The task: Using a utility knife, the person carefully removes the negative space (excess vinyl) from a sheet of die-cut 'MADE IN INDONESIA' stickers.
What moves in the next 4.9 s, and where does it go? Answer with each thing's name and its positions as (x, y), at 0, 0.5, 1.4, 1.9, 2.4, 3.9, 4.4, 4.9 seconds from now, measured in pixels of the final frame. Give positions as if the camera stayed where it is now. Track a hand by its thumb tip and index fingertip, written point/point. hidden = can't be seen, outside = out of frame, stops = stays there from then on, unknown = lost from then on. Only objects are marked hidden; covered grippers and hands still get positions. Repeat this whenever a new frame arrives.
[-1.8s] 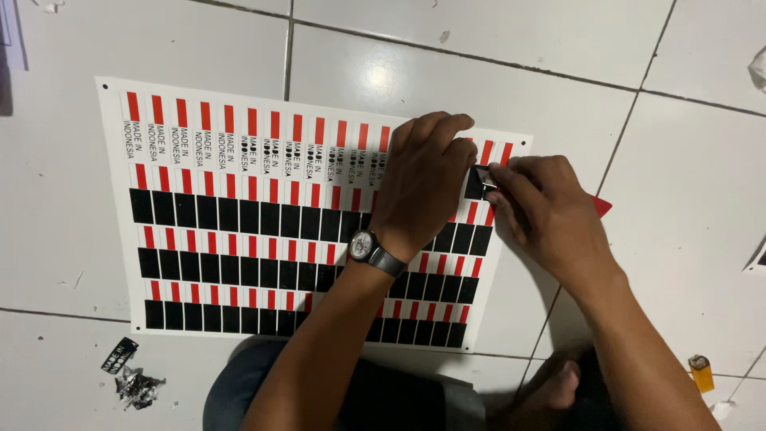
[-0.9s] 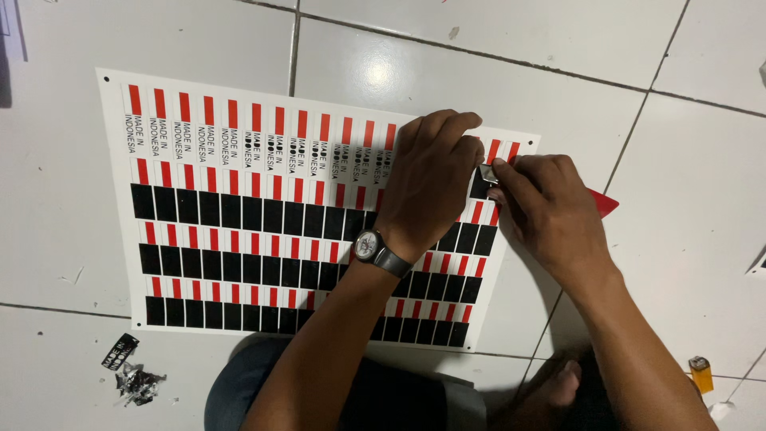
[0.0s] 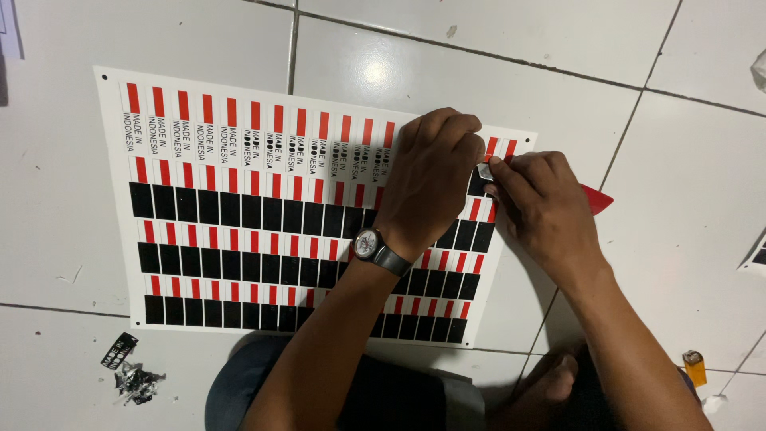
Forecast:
left hand: (477, 153)/(471, 162) (476, 151)/(469, 162) (468, 148)/(468, 167) (472, 143)/(469, 164) (479, 156)/(488, 154) (485, 147)/(495, 138) stops

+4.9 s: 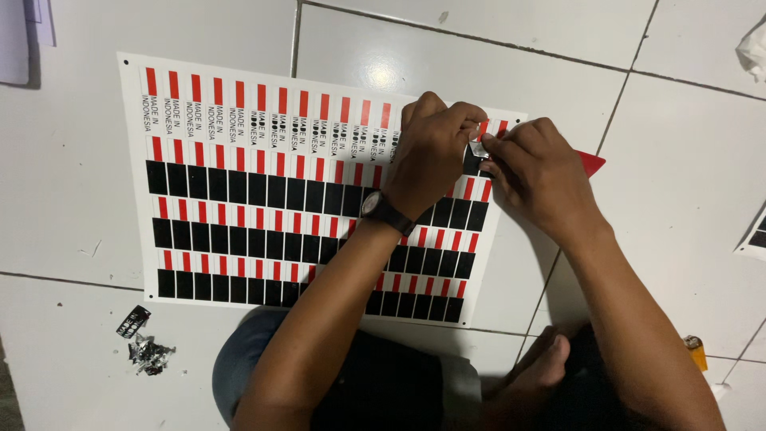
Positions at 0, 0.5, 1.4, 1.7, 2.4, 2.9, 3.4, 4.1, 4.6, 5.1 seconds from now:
red utility knife: (540, 158) (540, 157) (542, 162) (541, 163) (589, 174) (603, 160) (610, 158) (604, 160) (610, 162) (612, 161)
left hand: (477, 125)/(483, 119) (475, 128)/(482, 119) (475, 131)/(486, 123) (449, 116)/(462, 109) (484, 164)/(491, 138) (479, 145)/(489, 135) (498, 154)/(507, 143) (498, 175)/(502, 156) (478, 155)/(481, 157) (286, 237)/(271, 178)
right hand: (482, 161)/(488, 152) (483, 160)/(486, 152) (489, 157)/(486, 156) (484, 162)/(485, 147) (558, 155)/(573, 140) (568, 134)/(585, 122) (575, 133)/(591, 121) (573, 132)/(591, 120) (580, 137)/(595, 119) (582, 135)/(597, 118)

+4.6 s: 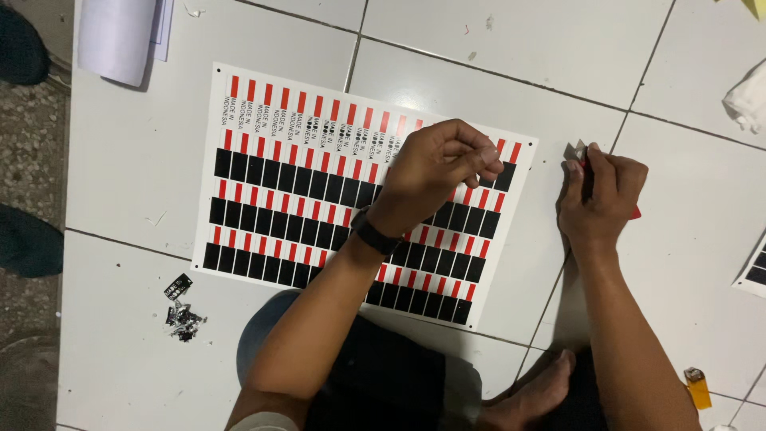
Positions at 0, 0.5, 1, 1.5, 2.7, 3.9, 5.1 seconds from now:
red utility knife: (604, 184) (606, 182) (604, 186) (598, 189) (587, 183) (558, 179) (556, 181)
left hand: (489, 156)/(491, 158) (351, 172)/(350, 129) (203, 276)/(197, 260) (152, 317)/(159, 303) (488, 142)/(505, 132) (494, 142)/(510, 131) (498, 137)/(498, 146)
right hand: (579, 161)/(592, 146) (581, 160)/(593, 146) (580, 163)/(590, 150) (573, 167)/(581, 160) (544, 172)/(565, 161) (513, 175)/(517, 163) (512, 178)/(517, 168)

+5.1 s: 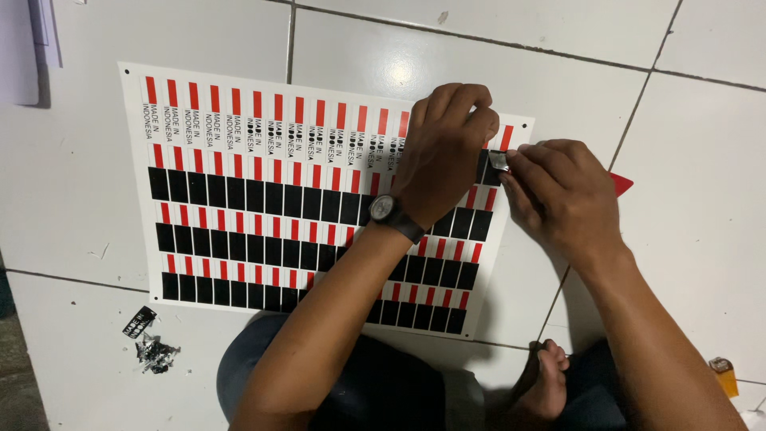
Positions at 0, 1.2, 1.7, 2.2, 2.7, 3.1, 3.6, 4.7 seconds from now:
red utility knife: (564, 175) (562, 174) (563, 174) (564, 175) (563, 174) (565, 174) (564, 174) (594, 162)
left hand: (488, 121)/(488, 133) (483, 139)/(489, 144) (494, 143)/(499, 146) (495, 147)/(514, 122) (492, 132)/(500, 116) (493, 136)/(497, 121) (489, 137)/(489, 133) (463, 166)/(446, 140)
right hand: (507, 174)/(513, 160) (506, 172)/(509, 157) (507, 171)/(509, 157) (509, 170)/(509, 158) (510, 171)/(510, 158) (508, 171)/(510, 160) (508, 169)/(509, 160) (546, 146)/(562, 133)

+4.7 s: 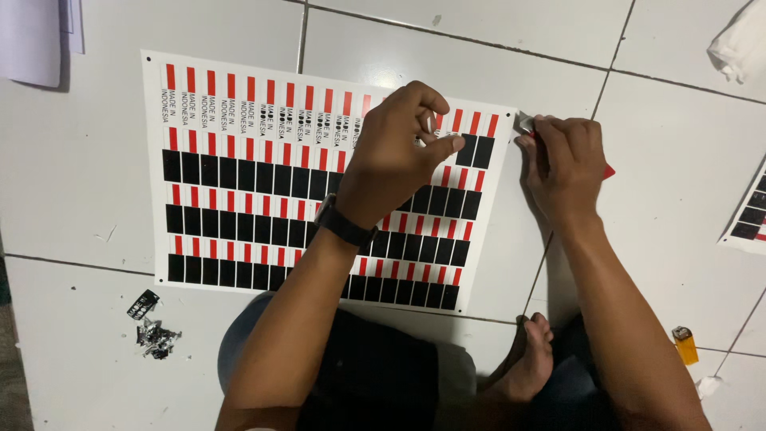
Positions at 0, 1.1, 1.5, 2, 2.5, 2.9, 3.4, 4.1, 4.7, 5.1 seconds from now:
left hand: (458, 141)/(444, 119) (161, 296)/(172, 279) (144, 329)/(158, 348) (133, 364)/(138, 337) (401, 192)/(424, 144) (442, 184)/(460, 117) (440, 180)/(461, 127) (439, 184)/(459, 128) (440, 184)/(458, 127) (447, 185)/(460, 126)
right hand: (525, 133)/(538, 121) (538, 133)/(548, 125) (532, 136)/(542, 128) (543, 138)/(546, 129) (536, 131)/(547, 122) (471, 171)/(472, 141) (464, 174)/(474, 132) (463, 179)/(470, 147) (455, 186)/(461, 150) (446, 188)/(457, 148)

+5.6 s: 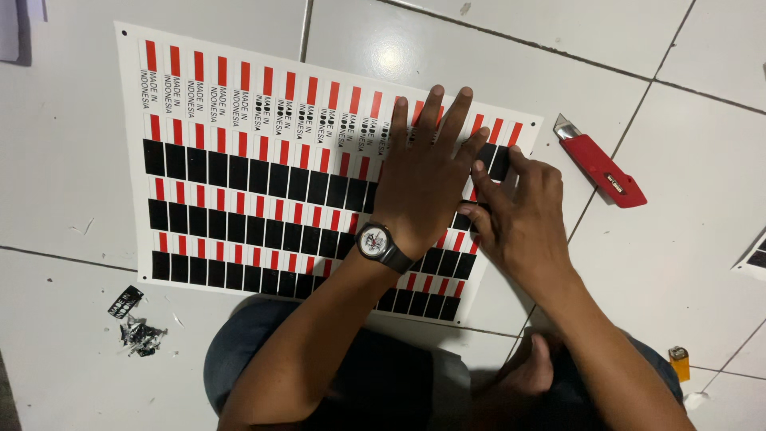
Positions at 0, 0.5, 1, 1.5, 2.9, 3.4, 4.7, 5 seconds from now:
red utility knife: (602, 165) (602, 165) (602, 165) (597, 161) (525, 241) stops
left hand: (461, 191)/(484, 133) (462, 185)/(483, 132) (466, 193)/(481, 135) (451, 174)/(481, 134) (470, 146)/(479, 143) (471, 146)/(480, 142) (471, 166)/(477, 173) (473, 165)/(477, 171)
right hand: (458, 209)/(475, 166) (462, 202)/(482, 158) (474, 197)/(488, 151) (553, 164)/(569, 164) (504, 194)/(502, 204) (501, 192)/(498, 204) (502, 187)/(507, 212) (501, 186)/(507, 212)

